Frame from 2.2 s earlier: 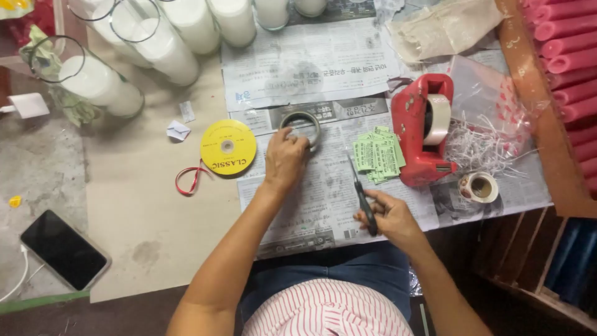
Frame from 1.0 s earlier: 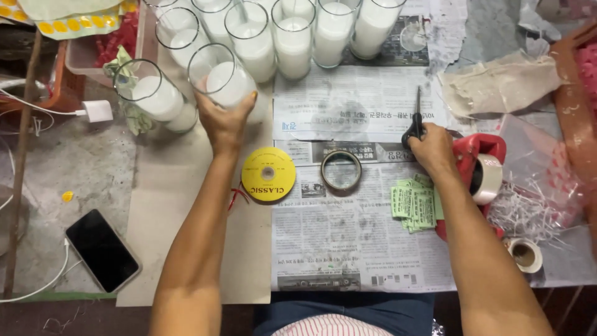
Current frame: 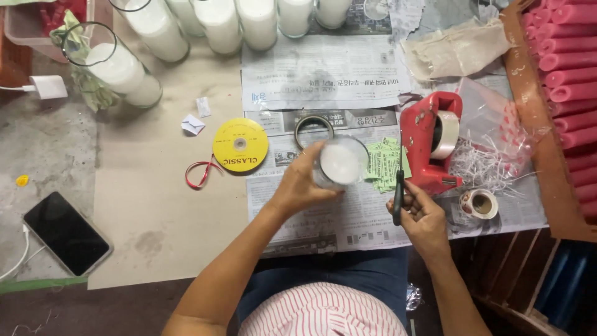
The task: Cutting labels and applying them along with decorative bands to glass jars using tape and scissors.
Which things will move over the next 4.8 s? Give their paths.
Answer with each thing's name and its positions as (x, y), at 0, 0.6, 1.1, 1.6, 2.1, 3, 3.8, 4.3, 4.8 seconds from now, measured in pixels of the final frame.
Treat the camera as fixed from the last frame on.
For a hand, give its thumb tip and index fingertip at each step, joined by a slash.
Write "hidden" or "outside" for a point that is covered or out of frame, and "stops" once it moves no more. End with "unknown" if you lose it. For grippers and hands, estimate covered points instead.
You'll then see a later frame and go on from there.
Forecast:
glass jar with white candle: (340, 163) (331, 149) (331, 149) (331, 149) (329, 143) (297, 151) stops
black-handled scissors: (399, 185) (404, 191) (403, 190) (429, 223) (401, 206) (459, 213) stops
green printed paper label: hidden hidden hidden hidden hidden hidden (391, 167) (374, 177) (380, 178)
left hand: (342, 196)/(330, 144) (348, 134)/(343, 117) (351, 129)/(345, 132) (284, 204)/(279, 190) (345, 171)/(315, 121) (318, 178)/(283, 141) (358, 196)/(358, 185) (367, 174)/(366, 179) (306, 186)/(268, 164)
right hand: (390, 206)/(403, 180) (388, 202)/(385, 162) (383, 187)/(377, 156) (428, 249)/(414, 221) (411, 220)/(401, 200) (387, 168)/(390, 161) (396, 180)/(398, 183) (405, 183)/(406, 174) (391, 177)/(391, 176)

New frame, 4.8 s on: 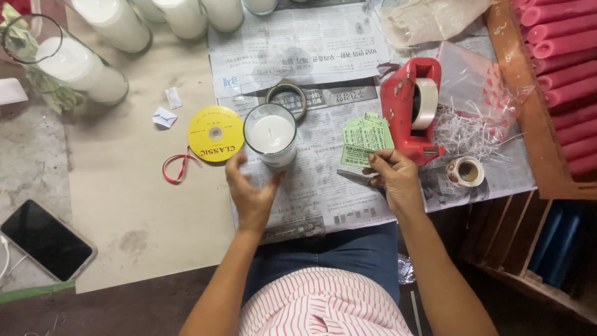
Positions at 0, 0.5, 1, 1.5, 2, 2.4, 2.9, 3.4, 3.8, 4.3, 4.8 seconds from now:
glass jar with white candle: (272, 136) (301, 140) (321, 144) (321, 143) (327, 142) (316, 144) (322, 146) (319, 150) (319, 147) (324, 152) (320, 153)
green printed paper label: (360, 157) (333, 172) (326, 171) (327, 169) (331, 164) (321, 167) (325, 170) (322, 173) (321, 171) (326, 174) (321, 175)
left hand: (284, 172)/(242, 154) (301, 149)/(309, 130) (323, 172)/(318, 133) (329, 172)/(320, 136) (337, 173)/(324, 137) (327, 174)/(313, 142) (334, 176)/(319, 144) (328, 179)/(316, 152) stops
right hand: (371, 155)/(372, 154) (350, 168)/(353, 167) (341, 167)/(345, 168) (343, 166)/(347, 167) (343, 163)/(350, 167) (460, 144)/(460, 144) (437, 116)/(441, 116) (428, 90)/(427, 82) (430, 89)/(434, 93) (444, 113)/(448, 118) (428, 169)/(427, 166)

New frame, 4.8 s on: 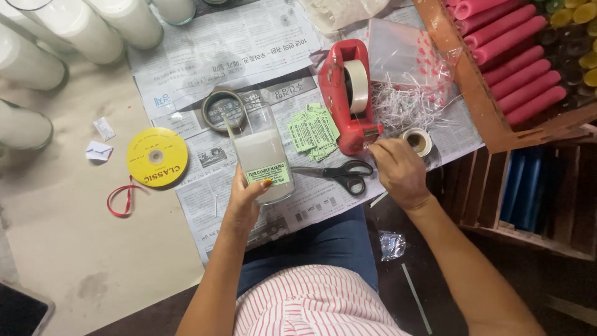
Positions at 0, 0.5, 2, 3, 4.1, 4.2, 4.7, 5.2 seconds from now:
green printed paper label: (267, 176) (263, 177) (273, 182) (273, 176) (264, 190) (270, 186) (284, 183) (288, 174)
left hand: (272, 180)/(262, 153) (267, 181)/(257, 153) (275, 188)/(266, 159) (276, 180)/(262, 152) (261, 196)/(259, 163) (257, 188)/(256, 156) (277, 198)/(252, 151) (281, 192)/(255, 151)
right hand: (371, 150)/(369, 147) (371, 137)/(371, 146) (399, 195)/(400, 202) (350, 165)/(348, 166) (311, 171)/(311, 160) (300, 202)/(300, 148) (330, 174)/(329, 128) (372, 127)/(372, 123)

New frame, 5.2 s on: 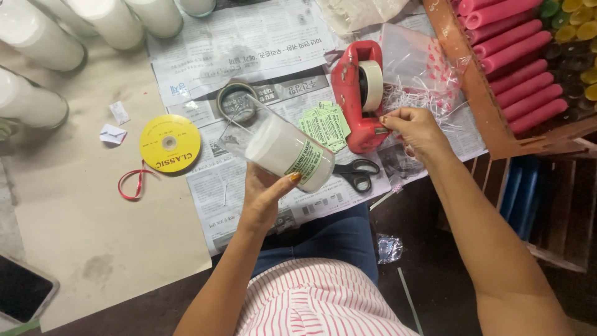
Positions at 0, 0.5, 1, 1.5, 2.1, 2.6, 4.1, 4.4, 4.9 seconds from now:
glass jar with white candle: (280, 149) (280, 139) (271, 139) (260, 146) (247, 142) (267, 143) (276, 140) stops
green printed paper label: (305, 162) (307, 152) (310, 145) (306, 141) (283, 153) hidden hidden hidden hidden
small white roll of stickers: (422, 144) (422, 144) (422, 144) (422, 144) (422, 144) (424, 141) (274, 195) (272, 202) (273, 209)
left hand: (299, 178)/(273, 139) (306, 170)/(279, 129) (313, 167)/(279, 126) (297, 173)/(256, 134) (277, 161)/(238, 128) (295, 169)/(260, 127) (259, 198)/(261, 198) (252, 199)/(254, 203) (239, 197)/(246, 199)
right hand: (384, 124)/(384, 121) (379, 141)/(382, 145) (327, 163)/(321, 175) (300, 160)/(307, 174) (350, 179)/(351, 186) (420, 154)/(427, 148) (276, 203)/(279, 207) (274, 207)/(280, 211) (271, 217)/(280, 216)

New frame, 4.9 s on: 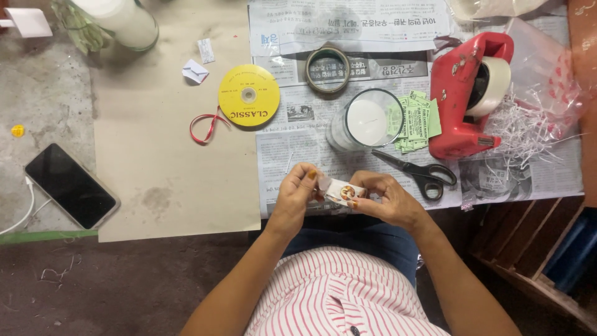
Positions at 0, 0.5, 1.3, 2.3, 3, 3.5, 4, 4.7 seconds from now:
glass jar with white candle: (367, 122) (367, 122) (367, 122) (367, 122) (367, 122) (374, 119) (368, 137) (362, 138)
small white roll of stickers: (343, 193) (309, 155) (286, 134) stops
small round gold sticker: hidden hidden (289, 163) (306, 186) (350, 178) (417, 165) (386, 128) (375, 134)
left hand: (314, 171)/(319, 175) (266, 143)/(271, 144) (280, 166)/(282, 165) (253, 170)/(265, 160) (345, 186)/(346, 182) (381, 161)/(364, 91) (364, 101)/(374, 98) (357, 106)/(362, 98)
right hand: (346, 202)/(353, 203) (305, 175)/(305, 166) (296, 175)/(295, 161) (307, 189)/(311, 195) (357, 185)/(356, 180) (421, 166)/(422, 161) (397, 129)/(392, 131) (372, 131)/(374, 136)

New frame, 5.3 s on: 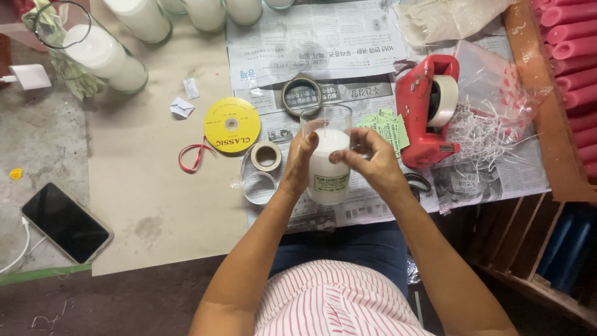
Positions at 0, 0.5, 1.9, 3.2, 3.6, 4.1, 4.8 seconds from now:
glass jar with white candle: (327, 155) (336, 135) (345, 122) stops
roll of gold metallic tape: (302, 97) (302, 97) (327, 187) (339, 188) stops
left hand: (318, 131)/(336, 119) (298, 119)/(299, 107) (314, 190)/(322, 185) (336, 194)/(341, 187) (323, 194)/(331, 182) (329, 190)/(325, 191) (322, 191)/(329, 184)
right hand: (336, 152)/(346, 134) (322, 160)/(357, 119) (346, 184)/(340, 180) (348, 184)/(343, 181) (362, 187)/(355, 185) (341, 186)/(337, 182) (363, 187)/(356, 181)

